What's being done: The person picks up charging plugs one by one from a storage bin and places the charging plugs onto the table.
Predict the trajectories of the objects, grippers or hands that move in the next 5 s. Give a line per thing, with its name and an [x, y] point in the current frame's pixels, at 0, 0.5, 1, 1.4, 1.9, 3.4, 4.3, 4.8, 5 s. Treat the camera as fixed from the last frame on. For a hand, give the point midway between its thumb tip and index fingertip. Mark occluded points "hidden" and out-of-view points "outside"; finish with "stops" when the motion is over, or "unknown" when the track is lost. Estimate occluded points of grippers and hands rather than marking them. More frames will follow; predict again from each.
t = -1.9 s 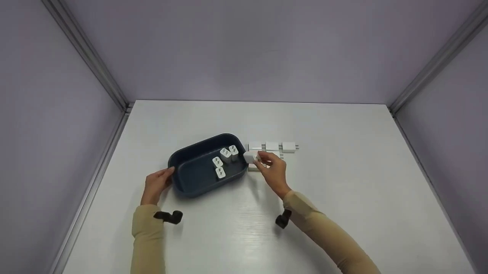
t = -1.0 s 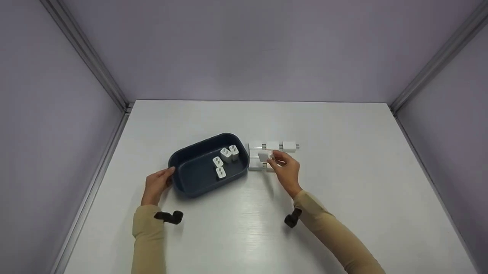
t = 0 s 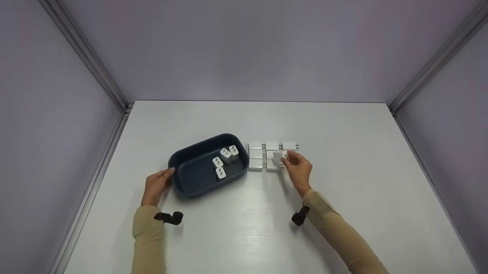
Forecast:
white charging plug: [280, 157] [288, 156] stops
right hand: [285, 154] [293, 153] [296, 154] [296, 153] [298, 153] [299, 153] [293, 155] [276, 160] [273, 161]

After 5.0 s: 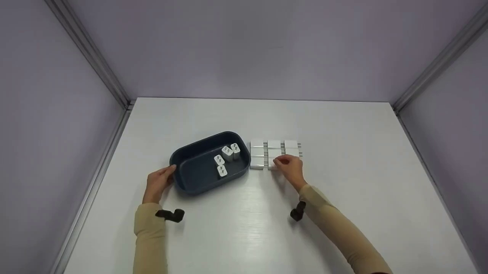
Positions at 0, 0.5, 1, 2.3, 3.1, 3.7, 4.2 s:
right hand: [275, 159] [264, 159] [254, 160] [230, 165] [224, 171] stops

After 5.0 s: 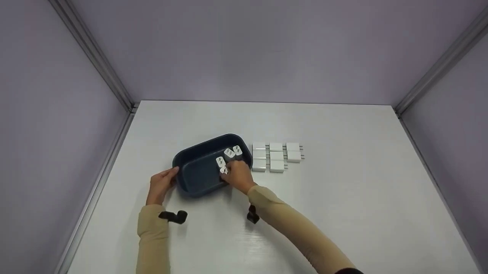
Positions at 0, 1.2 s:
right hand: [226, 173] [238, 167]

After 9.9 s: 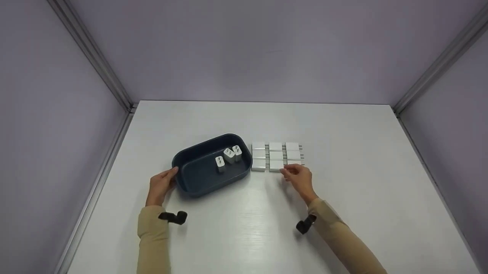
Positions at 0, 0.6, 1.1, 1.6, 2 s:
right hand: [282, 167] [272, 167] [265, 164] [256, 166] [251, 166]

